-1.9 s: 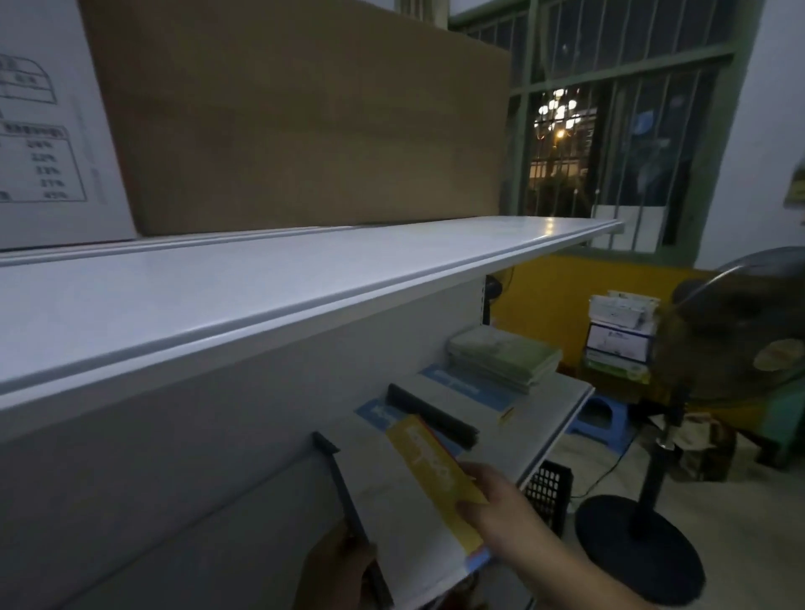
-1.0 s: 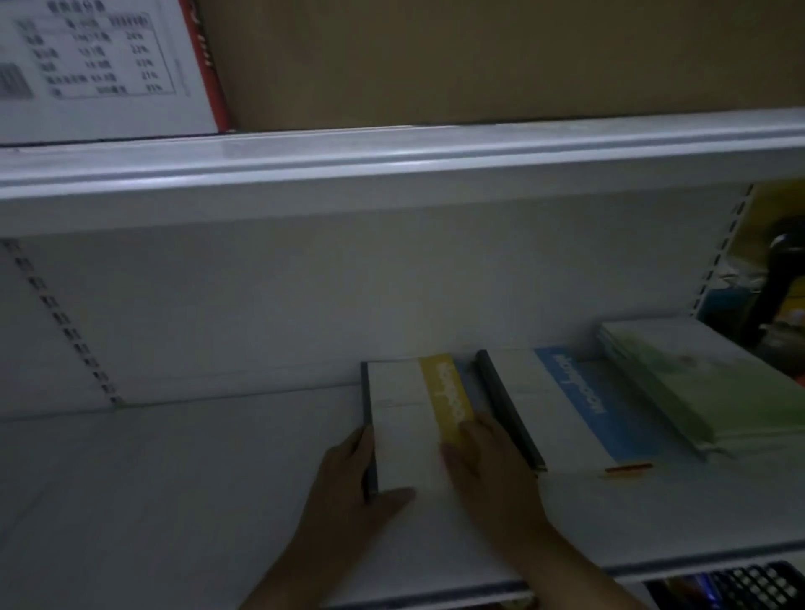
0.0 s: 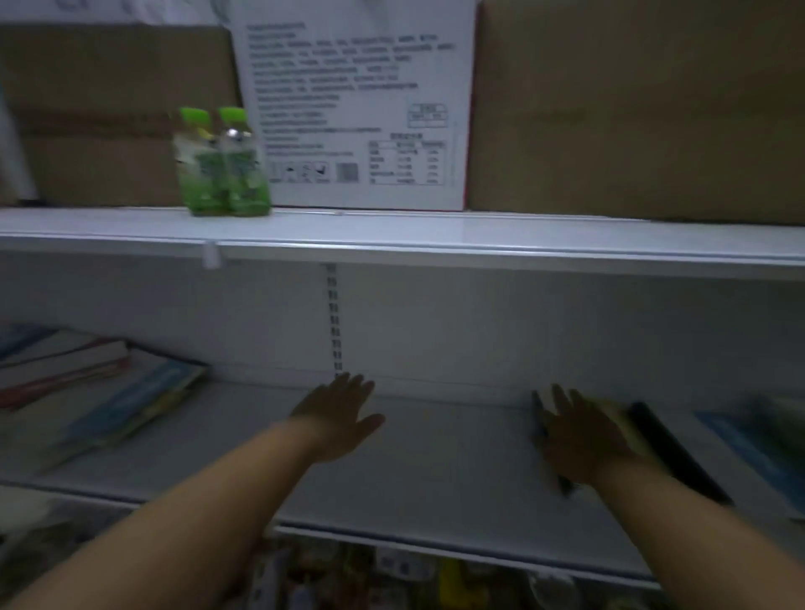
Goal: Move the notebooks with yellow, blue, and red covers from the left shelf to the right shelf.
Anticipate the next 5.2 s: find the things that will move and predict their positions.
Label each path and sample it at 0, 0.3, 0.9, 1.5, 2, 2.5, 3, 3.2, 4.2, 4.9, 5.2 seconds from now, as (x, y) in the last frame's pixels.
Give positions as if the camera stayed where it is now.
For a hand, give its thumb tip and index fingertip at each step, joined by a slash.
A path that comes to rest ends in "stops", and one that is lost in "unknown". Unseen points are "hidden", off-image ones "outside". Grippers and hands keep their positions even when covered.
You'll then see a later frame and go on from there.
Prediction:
red-striped notebook: (63, 371) (63, 371) (63, 371) outside outside outside outside outside hidden hidden hidden
blue-striped notebook: (19, 342) (19, 342) (19, 342) (19, 342) (19, 342) outside outside outside hidden hidden hidden
red-striped notebook: hidden hidden hidden (42, 362) (42, 362) (42, 362) (42, 362) (40, 368) (28, 408) (401, 549) (545, 543)
left hand: (384, 407)/(374, 367) (112, 417)/(106, 388) outside outside outside outside outside outside unknown
right hand: (528, 427)/(535, 395) (197, 475)/(198, 433) outside outside outside outside outside outside outside/(15, 354) outside/(382, 536) (548, 563)/(553, 505)

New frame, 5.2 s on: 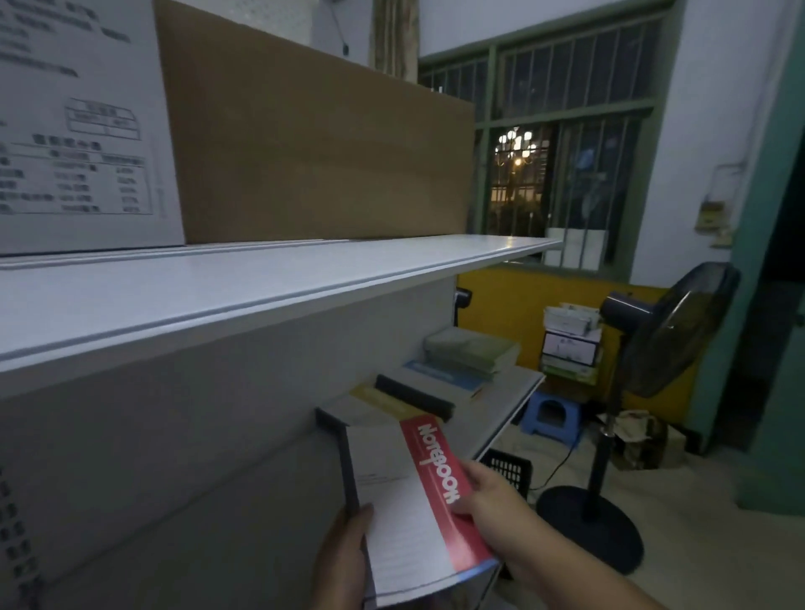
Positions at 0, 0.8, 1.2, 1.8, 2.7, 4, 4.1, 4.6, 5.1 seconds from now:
red-striped notebook: (413, 509) (445, 387) (425, 386) (422, 392) hidden hidden hidden hidden hidden
left hand: (372, 501)/(378, 492) (459, 391)/(437, 396) (441, 388)/(412, 381) (436, 405)/(404, 388) outside unknown
right hand: (451, 509)/(430, 468) (470, 361)/(455, 353) (445, 374)/(439, 371) (444, 377)/(436, 371) outside unknown

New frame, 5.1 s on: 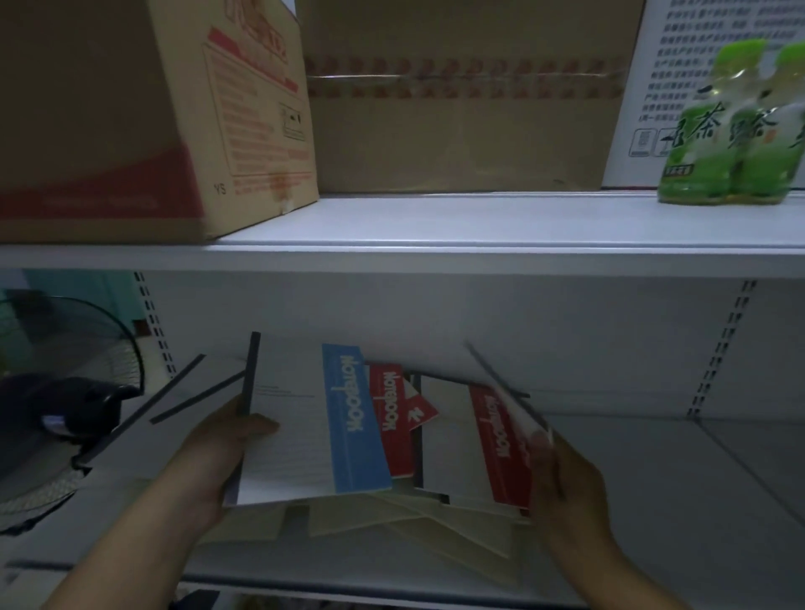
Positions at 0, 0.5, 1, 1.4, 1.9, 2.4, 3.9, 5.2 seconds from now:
blue-striped notebook: (312, 421) (239, 391) (167, 361) hidden hidden hidden hidden hidden
blue-striped notebook: (509, 396) (266, 453) (170, 459) (350, 542) outside outside hidden hidden
red-striped notebook: (384, 415) (384, 415) (349, 412) (366, 425) outside outside outside hidden
left hand: (280, 428)/(292, 404) (236, 452)/(239, 433) (124, 449)/(130, 423) (318, 431)/(335, 438) outside outside outside (482, 604)/(412, 537)
right hand: (540, 436)/(514, 405) (295, 518)/(291, 478) (346, 444)/(330, 414) (418, 511)/(379, 473) outside outside outside (515, 564)/(463, 519)

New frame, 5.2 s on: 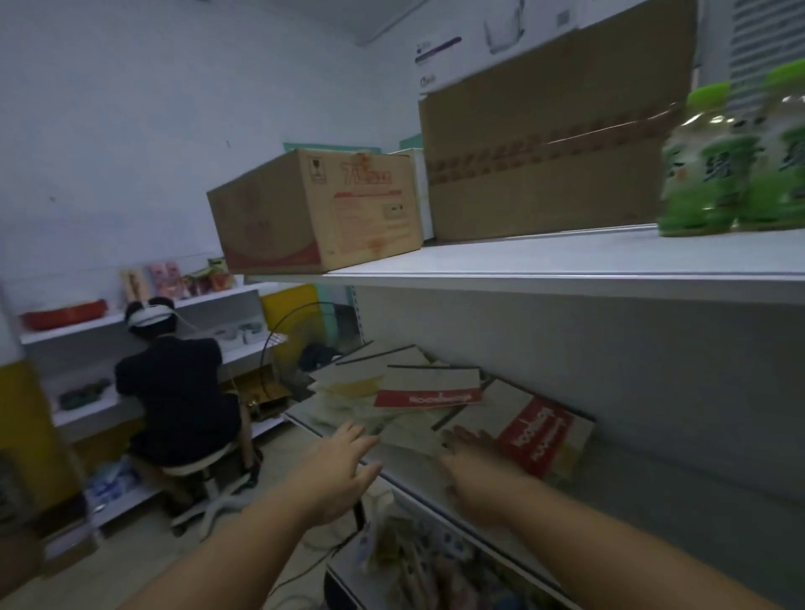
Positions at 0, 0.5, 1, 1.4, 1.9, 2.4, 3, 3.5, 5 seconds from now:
red-striped notebook: (428, 387) (428, 387) (393, 375) (399, 356) (392, 374) (400, 425) (377, 356) hidden hidden
red-striped notebook: (503, 421) (503, 421) (503, 421) (503, 421) (494, 424) (412, 380) (418, 395) (533, 436) hidden
red-striped notebook: (553, 440) (553, 440) (553, 440) (553, 440) (553, 440) (553, 440) (539, 420) (608, 509) hidden
left hand: (387, 454)/(382, 424) (346, 405)/(352, 397) (348, 356)/(354, 361) (378, 362)/(392, 351) (372, 374)/(385, 363) (382, 374)/(390, 367) (382, 368)/(391, 364) (511, 461)/(514, 466) unknown
right hand: (448, 480)/(433, 446) (392, 408)/(382, 378) (404, 372)/(391, 369) (422, 386)/(441, 353) (430, 439)/(471, 418) (395, 415)/(427, 377) (470, 405)/(491, 403) (443, 498)/(496, 477) unknown

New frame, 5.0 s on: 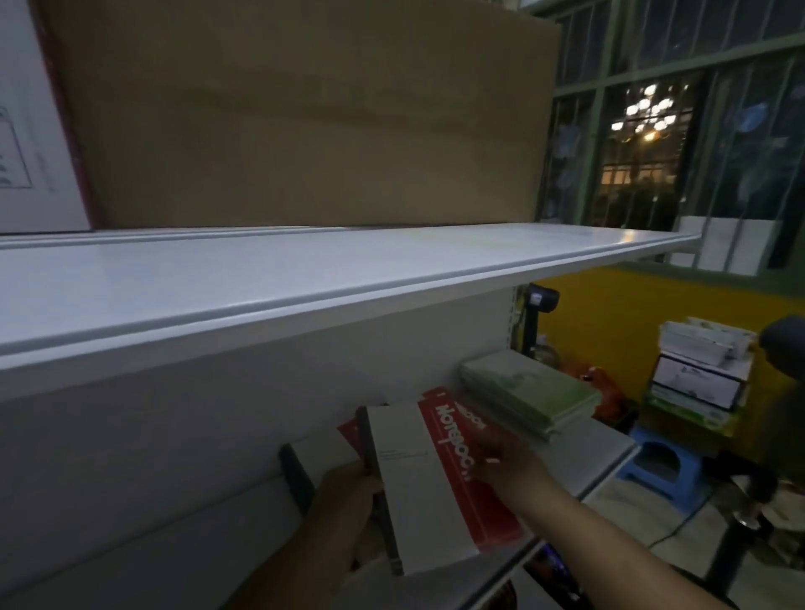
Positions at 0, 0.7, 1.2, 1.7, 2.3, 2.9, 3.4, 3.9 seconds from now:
red-striped notebook: (438, 480) (456, 427) (417, 461) (371, 501) hidden hidden hidden hidden
left hand: (390, 492)/(403, 486) (377, 467)/(399, 441) unknown
right hand: (469, 466)/(460, 439) (434, 425)/(415, 427) unknown

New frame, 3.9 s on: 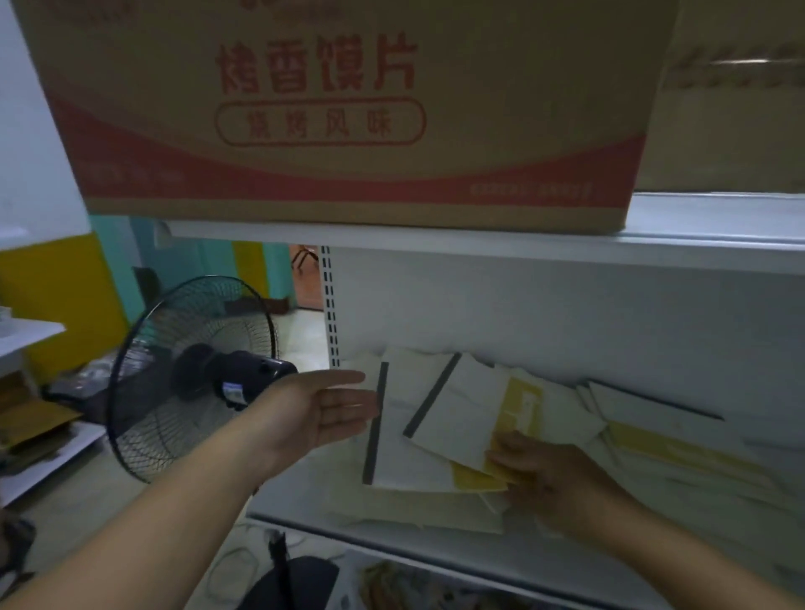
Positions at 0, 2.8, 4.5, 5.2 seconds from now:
pair of yellow-striped notebooks: (459, 421) (573, 446) hidden hidden
yellow-striped notebook: (673, 434) (644, 461) outside outside
left hand: (341, 378)/(366, 380) (626, 423)/(620, 432) unknown
right hand: (489, 492)/(480, 440) outside/(770, 464) unknown

